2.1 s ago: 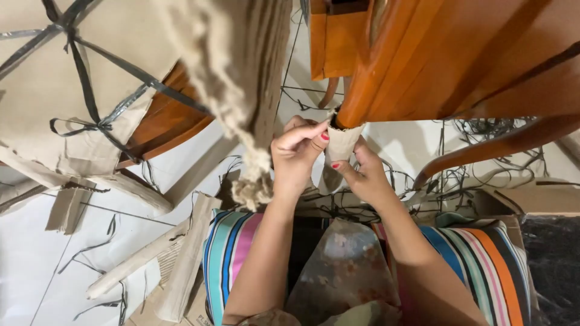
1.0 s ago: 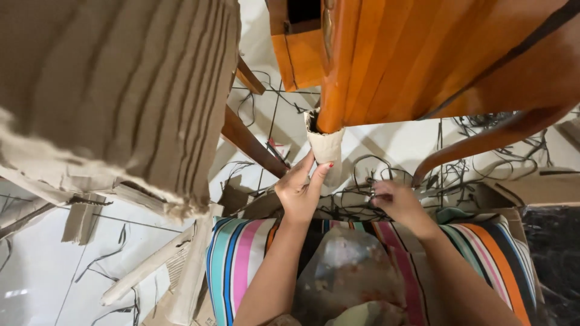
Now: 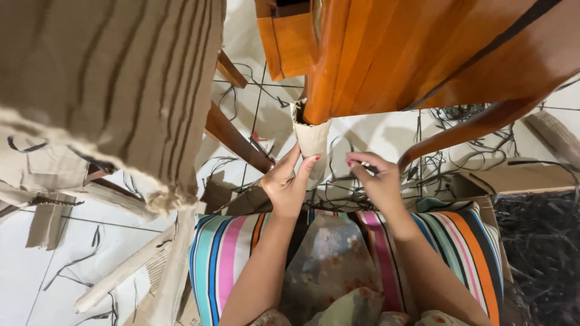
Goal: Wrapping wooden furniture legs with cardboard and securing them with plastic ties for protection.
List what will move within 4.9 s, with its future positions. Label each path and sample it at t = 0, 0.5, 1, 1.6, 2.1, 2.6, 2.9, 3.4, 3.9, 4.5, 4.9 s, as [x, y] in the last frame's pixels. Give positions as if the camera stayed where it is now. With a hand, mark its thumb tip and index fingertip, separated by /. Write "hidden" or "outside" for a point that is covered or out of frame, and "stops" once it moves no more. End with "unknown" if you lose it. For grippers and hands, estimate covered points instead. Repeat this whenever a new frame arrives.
black plastic tie: [350, 152] [366, 133] [337, 146] [328, 154] [327, 155] [291, 168] [314, 181] [329, 163] [328, 174] [322, 166] [323, 163]
left hand: [315, 157]/[298, 140] [316, 156]/[300, 140] [318, 157]/[301, 140] [307, 151]/[300, 142] [302, 136]/[298, 129] [306, 157]/[304, 154] [300, 163]/[306, 164] [318, 164]/[326, 160] [326, 166]/[334, 162] [319, 180]/[327, 180] [322, 184]/[329, 187]
right hand: [350, 166]/[347, 156] [358, 146]/[360, 140] [341, 153]/[338, 146] [321, 169]/[320, 121] [319, 162]/[306, 137] [314, 161]/[307, 133] [337, 163]/[333, 139] [349, 199]/[332, 184] [351, 174]/[329, 162] [332, 167]/[327, 160] [329, 173]/[331, 159]

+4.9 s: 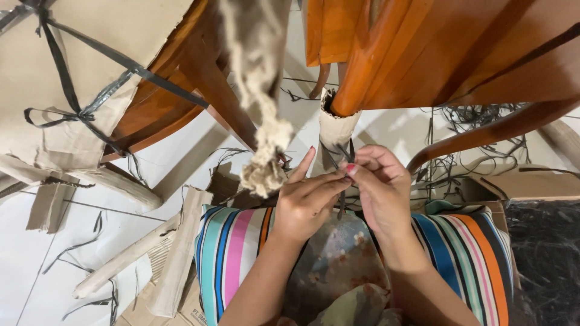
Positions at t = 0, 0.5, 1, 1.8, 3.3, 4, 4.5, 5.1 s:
black plastic tie: [344, 158] [346, 171] [327, 176] [327, 149] [332, 154] [329, 156] [326, 159] [320, 157]
left hand: [343, 180]/[351, 182] [336, 180]/[343, 181] [301, 151]/[315, 170] [278, 144]/[290, 158] [330, 157]/[334, 164] [335, 169]/[336, 160] [328, 158]/[329, 155] [323, 164]/[306, 143]
right hand: [349, 168]/[352, 154] [351, 172]/[350, 175] [348, 195]/[343, 207] [352, 144]/[363, 153] [346, 144]/[351, 158] [339, 167]/[334, 168] [349, 160]/[338, 159] [343, 158]/[328, 156]

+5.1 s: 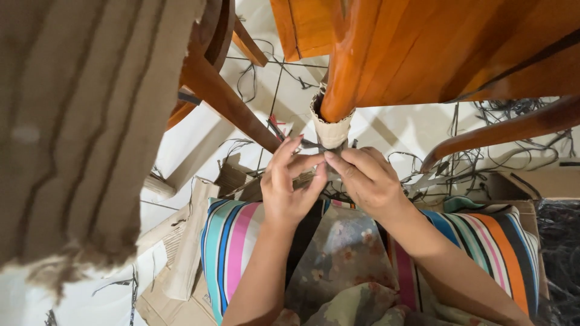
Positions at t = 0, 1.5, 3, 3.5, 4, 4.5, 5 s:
black plastic tie: [323, 152] [325, 156] [335, 148] stops
black plastic tie: hidden hidden [362, 183] [388, 154] [388, 117] [359, 111] [348, 149]
left hand: [322, 161]/[302, 140] [319, 164]/[286, 168] [328, 205]/[324, 192] [347, 197]/[349, 183] [310, 152]/[312, 146] [289, 114]/[302, 80] [342, 146]/[333, 127]
right hand: [344, 156]/[327, 153] [344, 156]/[338, 160] [371, 185]/[369, 182] [402, 176]/[397, 170] [398, 123]/[397, 120] [364, 108]/[359, 102] [358, 153]/[359, 156]

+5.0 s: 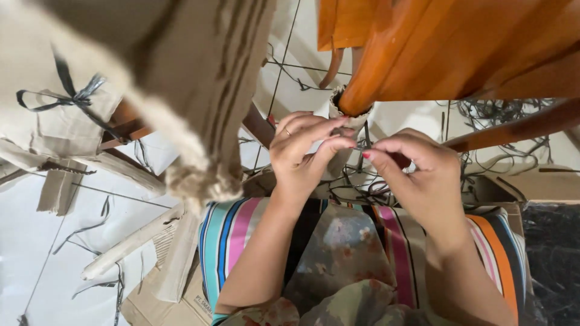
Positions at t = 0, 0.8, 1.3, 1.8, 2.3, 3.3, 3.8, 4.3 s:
black plastic tie: [362, 145] [353, 144] [342, 146] [341, 148] [324, 150] [330, 134] [331, 132] [343, 144]
left hand: [356, 141]/[348, 122] [363, 138]/[369, 139] [357, 156]/[363, 165] [350, 154]/[351, 163] [343, 147]/[339, 151] [307, 113]/[303, 119] [333, 131]/[325, 131] [345, 136]/[350, 140]
right hand: [370, 149]/[371, 152] [384, 141]/[375, 137] [364, 135]/[360, 137] [349, 157]/[359, 146] [371, 135]/[350, 138] [370, 146]/[368, 157] [362, 143]/[360, 150] [349, 167]/[352, 167]

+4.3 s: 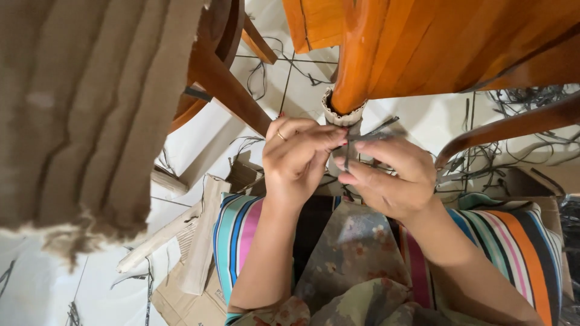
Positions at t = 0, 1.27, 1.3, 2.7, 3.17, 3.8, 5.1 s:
black plastic tie: [348, 140] [340, 145] [339, 148] [336, 139] [343, 132] [333, 118] [333, 118]
black plastic tie: hidden hidden hidden hidden hidden [375, 172] [349, 155]
left hand: [338, 135]/[343, 139] [337, 159]/[336, 145] [337, 162]/[336, 146] [325, 136]/[308, 156] [306, 123]/[292, 137] [366, 234]/[361, 220] [354, 149]/[339, 149]
right hand: [343, 167]/[346, 167] [354, 138]/[348, 132] [352, 137]/[348, 132] [350, 136]/[347, 136] [377, 131]/[377, 131] [383, 183]/[374, 172] [351, 151]/[353, 153]

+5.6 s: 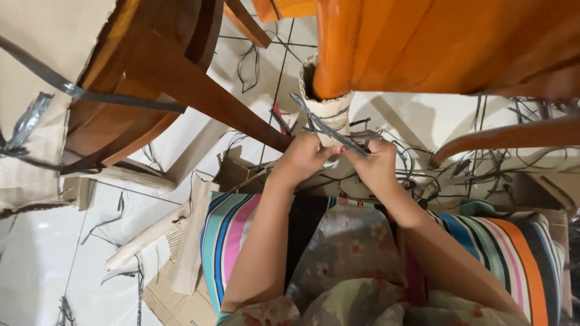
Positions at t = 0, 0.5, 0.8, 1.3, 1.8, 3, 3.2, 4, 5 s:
black plastic tie: [343, 150] [336, 149] [356, 145] [349, 145] [322, 150] [347, 153] [349, 161] [346, 165] [330, 155]
left hand: [347, 138]/[320, 157] [325, 144]/[313, 137] [344, 145]/[317, 125] [347, 142]/[328, 133] [314, 136]/[319, 131] [340, 165]/[337, 166] [346, 165]/[346, 160] [339, 163]/[347, 164] [333, 153]/[330, 159]
right hand: [343, 143]/[344, 144] [353, 143]/[358, 135] [375, 127]/[378, 126] [359, 138]/[355, 147] [320, 145]/[347, 144] [359, 159]/[354, 158] [357, 176]/[347, 174] [345, 181]/[351, 169] [357, 163]/[335, 165]

